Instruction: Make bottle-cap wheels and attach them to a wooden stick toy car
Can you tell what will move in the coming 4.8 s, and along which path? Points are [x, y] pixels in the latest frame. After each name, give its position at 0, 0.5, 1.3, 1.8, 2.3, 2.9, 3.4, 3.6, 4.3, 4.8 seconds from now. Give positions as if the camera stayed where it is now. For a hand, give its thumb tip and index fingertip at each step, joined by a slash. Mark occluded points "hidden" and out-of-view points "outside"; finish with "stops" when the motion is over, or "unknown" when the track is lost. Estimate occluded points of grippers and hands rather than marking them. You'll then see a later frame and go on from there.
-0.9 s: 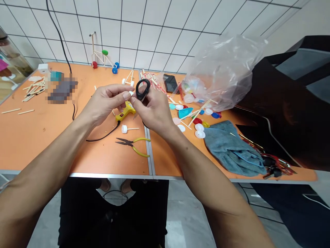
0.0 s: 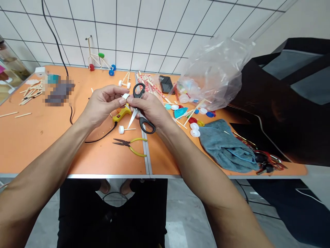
black-handled scissors: [138, 108] [134, 102] [133, 100] [134, 98] [133, 98] [130, 99] [128, 100] [123, 104] [136, 103] [133, 101]
left hand: [133, 100]/[128, 92] [132, 95]/[124, 99] [128, 92]/[124, 95] [122, 91]/[122, 87] [125, 97]/[125, 90] [123, 87]/[120, 97] [129, 86]/[120, 100] [131, 91]/[120, 104] [134, 92]/[124, 103] [129, 93]/[124, 103]
right hand: [122, 95]/[131, 104] [122, 99]/[130, 103] [122, 98]/[129, 108] [126, 98]/[126, 100] [124, 97]/[125, 102] [125, 101]/[125, 104] [127, 102]/[126, 102] [130, 103]/[126, 104] [119, 99]/[128, 108] [127, 103]/[127, 107]

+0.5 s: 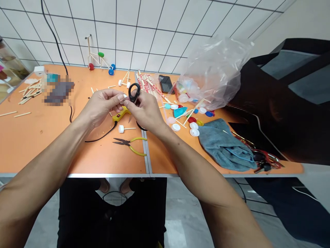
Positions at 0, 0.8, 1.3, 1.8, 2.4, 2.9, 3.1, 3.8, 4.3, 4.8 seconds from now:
black-handled scissors: [134, 101] [133, 100] [134, 98] [133, 98] [129, 99] [127, 100] [123, 104] [135, 102] [133, 101] [143, 102]
left hand: [132, 95]/[124, 99] [128, 92]/[124, 95] [121, 91]/[122, 87] [124, 96]/[125, 89] [123, 87]/[119, 96] [128, 86]/[120, 99] [130, 90]/[119, 103] [133, 91]/[124, 102] [128, 93]/[123, 102] [118, 88]/[116, 93]
right hand: [121, 99]/[130, 103] [121, 98]/[128, 108] [126, 98]/[125, 100] [124, 97]/[125, 102] [125, 100]/[124, 104] [127, 102]/[126, 102] [129, 102]/[125, 104] [119, 99]/[127, 108] [127, 103]/[126, 107] [125, 85]/[136, 99]

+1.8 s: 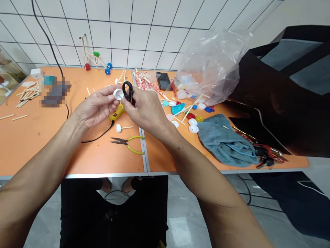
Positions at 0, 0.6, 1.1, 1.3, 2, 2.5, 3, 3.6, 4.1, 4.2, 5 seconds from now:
black-handled scissors: [128, 96] [125, 98] [123, 98] [119, 103] [131, 101] [129, 99] [138, 99] [130, 96] [144, 82] [144, 81] [152, 81]
white bottle cap: [119, 94] [115, 96] [117, 99] hidden hidden hidden [114, 94] [112, 94] [119, 103] [121, 106] [128, 111]
left hand: [120, 95]/[120, 88] [118, 85]/[115, 95] [123, 84]/[115, 98] [126, 89]/[115, 102] [128, 90]/[119, 101] [124, 91]/[119, 101] [114, 87]/[112, 92] [113, 86]/[112, 92] [119, 102]/[124, 99] [121, 104]/[125, 102] [131, 107]/[130, 110]
right hand: [119, 96]/[121, 101] [120, 99]/[121, 102] [123, 101]/[122, 101] [125, 101]/[122, 103] [114, 98]/[123, 106] [123, 102]/[123, 105] [119, 83]/[132, 97] [119, 86]/[131, 91] [139, 65]/[150, 78] [139, 67]/[150, 78] [149, 62]/[153, 74]

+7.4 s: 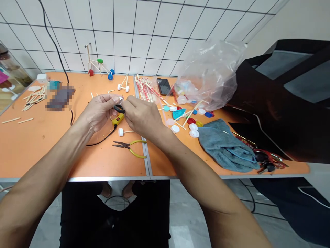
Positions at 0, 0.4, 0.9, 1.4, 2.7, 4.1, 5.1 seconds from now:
black-handled scissors: [121, 109] [133, 105] [134, 109] [134, 108] [129, 104] [127, 102] [130, 101]
left hand: [127, 97]/[121, 101] [128, 94]/[122, 97] [128, 96]/[122, 99] [128, 97]/[124, 99] [118, 81]/[118, 97] [127, 91]/[117, 104] [119, 82]/[117, 95]
right hand: [126, 108]/[120, 111] [120, 100]/[124, 107] [120, 100]/[123, 109] [120, 102]/[124, 109] [124, 102]/[123, 106] [120, 105]/[121, 110] [124, 102]/[123, 107]

